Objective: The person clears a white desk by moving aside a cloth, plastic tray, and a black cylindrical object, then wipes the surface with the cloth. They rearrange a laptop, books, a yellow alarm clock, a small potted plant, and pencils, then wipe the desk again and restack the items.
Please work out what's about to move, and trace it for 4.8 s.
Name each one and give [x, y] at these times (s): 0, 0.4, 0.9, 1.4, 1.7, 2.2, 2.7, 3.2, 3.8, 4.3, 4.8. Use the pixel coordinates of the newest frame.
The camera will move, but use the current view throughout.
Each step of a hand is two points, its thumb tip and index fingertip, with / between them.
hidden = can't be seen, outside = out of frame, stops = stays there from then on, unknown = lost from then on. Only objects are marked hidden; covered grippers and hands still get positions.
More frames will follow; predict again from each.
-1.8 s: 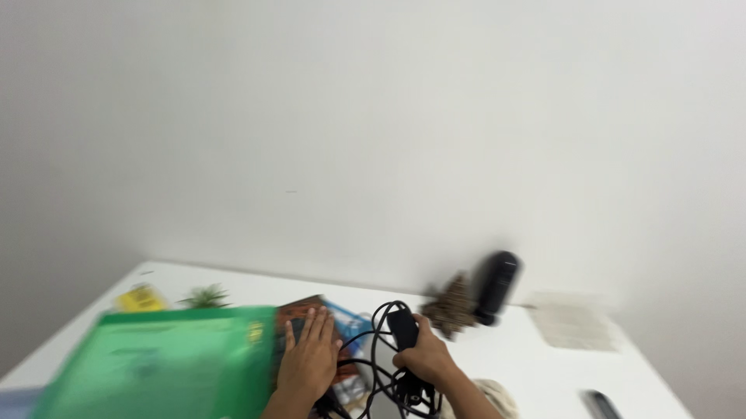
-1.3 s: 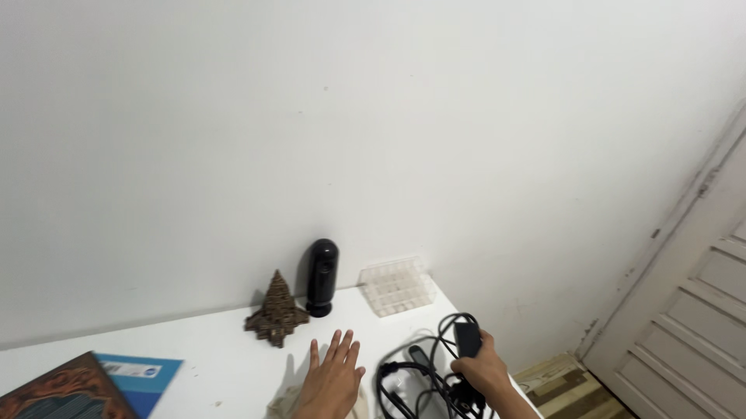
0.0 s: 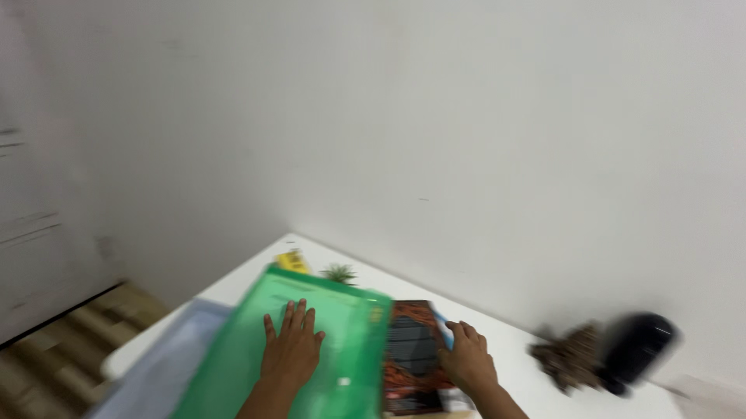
green plastic document folder: [297, 355] [300, 348] [321, 347] [331, 351] [359, 340] outside outside outside outside stops
pale blue leaf-patterned folder: [163, 372] [163, 372] [163, 372] [163, 372] [163, 372] [163, 372] [163, 372] [163, 372] [163, 372] [260, 383] [275, 392]
left hand: [321, 333]/[310, 312] [239, 355]/[221, 337] [264, 364]/[242, 359] [253, 354]/[242, 364] [291, 308]/[282, 317] [533, 334]/[515, 333] outside outside [395, 333]/[384, 316] [183, 392]/[154, 377] [200, 390]/[181, 395]
right hand: [444, 356]/[453, 327] [341, 353]/[362, 313] [375, 329]/[423, 306] [408, 363]/[429, 354] [441, 359]/[461, 352] outside outside outside [508, 366]/[520, 341] [344, 358]/[357, 327] [357, 376]/[380, 328]

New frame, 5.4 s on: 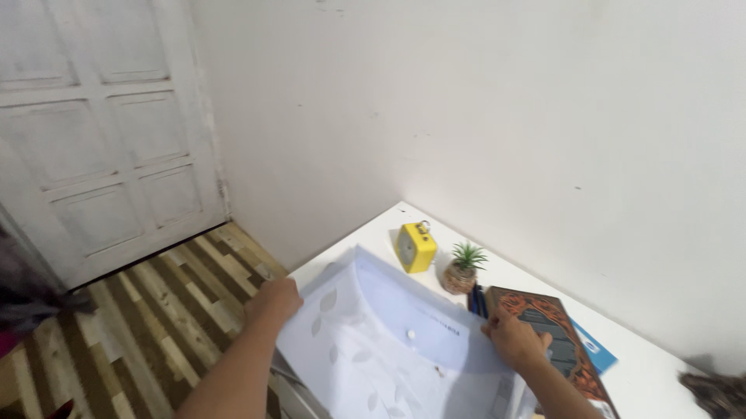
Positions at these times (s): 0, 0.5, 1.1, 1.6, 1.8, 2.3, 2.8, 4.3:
pale blue leaf-patterned folder: [390, 355] outside outside outside outside stops
ornate brown book: [550, 345] [550, 345] [550, 345] [550, 345] [550, 345] [534, 346] [551, 356] outside
left hand: [298, 300]/[296, 294] [537, 299]/[525, 292] outside [645, 398]/[638, 378] [532, 354]/[518, 325] [503, 363]/[474, 355] [506, 362]/[479, 353] outside
right hand: [488, 326]/[492, 326] outside outside outside outside [548, 378]/[570, 361] [561, 392]/[567, 391] outside

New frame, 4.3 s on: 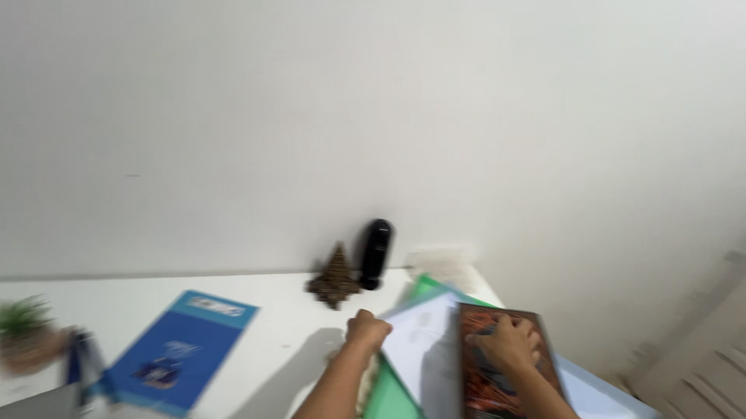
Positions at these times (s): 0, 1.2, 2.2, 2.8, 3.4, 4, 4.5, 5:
ornate brown book: [507, 367] hidden [501, 352] stops
blue notebook: [181, 351] [204, 346] [397, 278] [508, 351] [509, 304] stops
silver HP laptop: [35, 406] [35, 406] [35, 406] [35, 406] [35, 406] outside outside outside
left hand: [387, 329]/[372, 323] [174, 351]/[174, 350] [362, 270]/[369, 269] [458, 342]/[456, 343] [220, 334]/[219, 335] outside outside outside
right hand: [464, 342]/[494, 321] [262, 348]/[270, 355] [435, 296]/[437, 299] [550, 360]/[565, 361] [335, 310]/[346, 292] [121, 406]/[170, 379] [138, 405]/[193, 388] [203, 347]/[236, 352]

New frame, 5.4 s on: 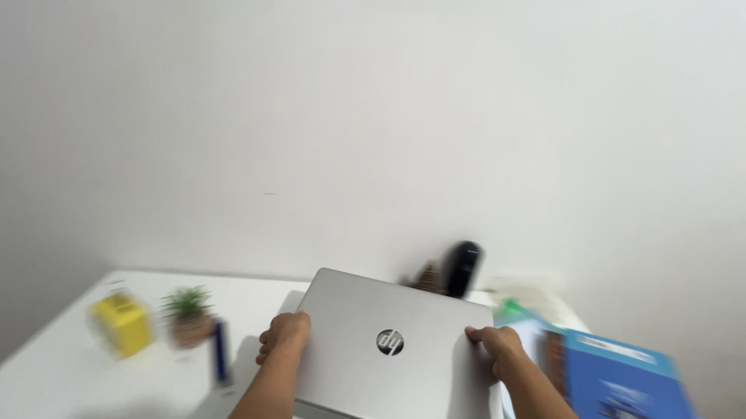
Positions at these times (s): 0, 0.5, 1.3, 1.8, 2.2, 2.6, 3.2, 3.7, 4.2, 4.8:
silver HP laptop: [390, 343] [570, 391] [582, 394] [528, 336] stops
bunch of pencils: [220, 351] [220, 351] [220, 351] [220, 351] [220, 351] [204, 359] [278, 349] [410, 365] [436, 361] [426, 342]
left hand: [299, 321]/[293, 335] [454, 348]/[434, 351] [456, 364]/[426, 350] [279, 341]/[248, 337] [133, 401]/[116, 400] [135, 408]/[120, 401] [201, 391]/[188, 382] [318, 365]/[310, 360] [429, 384]/[434, 382] [312, 319]/[318, 305]
right hand: [470, 330]/[489, 343] [652, 411]/outside [656, 411]/[711, 418] [430, 321]/[454, 301] [279, 349]/[308, 322] [207, 388]/[258, 348] [299, 380]/[313, 369] [426, 390]/[433, 382] [443, 386]/[450, 384] [354, 325]/[367, 303]

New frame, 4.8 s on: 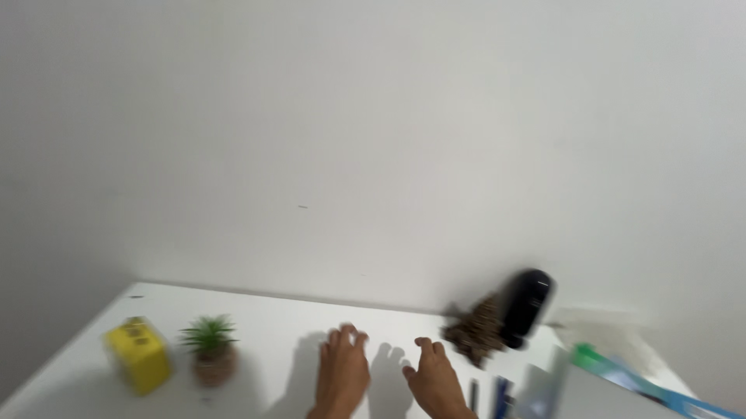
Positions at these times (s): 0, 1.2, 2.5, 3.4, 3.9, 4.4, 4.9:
yellow alarm clock: [138, 356] [309, 329] [454, 336] [446, 334] stops
small potted plant: [212, 351] [362, 345] [490, 356] stops
left hand: [353, 359]/[360, 341] [318, 349]/[304, 297] [472, 364]/[443, 306] outside outside outside outside
right hand: [403, 371]/[418, 342] [350, 364]/[372, 344] [474, 380]/[504, 355] outside outside outside outside

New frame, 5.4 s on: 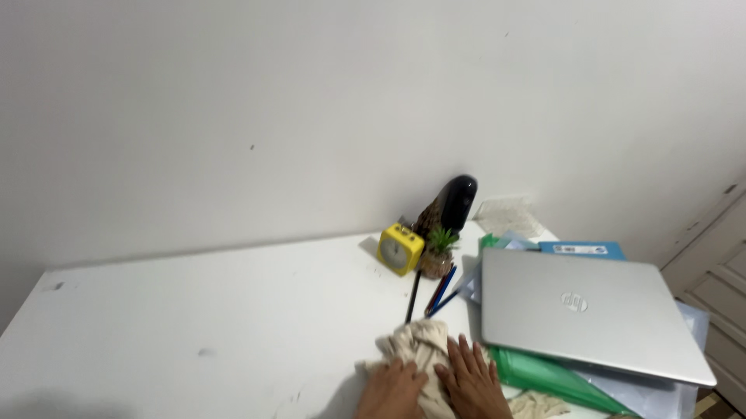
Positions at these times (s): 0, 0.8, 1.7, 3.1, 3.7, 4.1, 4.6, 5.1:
beige cloth: [422, 367] [347, 393] outside [355, 285] [290, 288] [154, 322] [51, 367] outside
left hand: [415, 401]/[418, 383] [309, 417]/[317, 395] outside [341, 302]/[337, 283] [260, 310]/[256, 288] [117, 366]/[109, 342] outside outside
right hand: [439, 367]/[450, 338] [345, 401]/[361, 362] outside [347, 303]/[361, 278] [275, 301]/[289, 276] [141, 350]/[156, 313] [31, 401]/[42, 359] outside

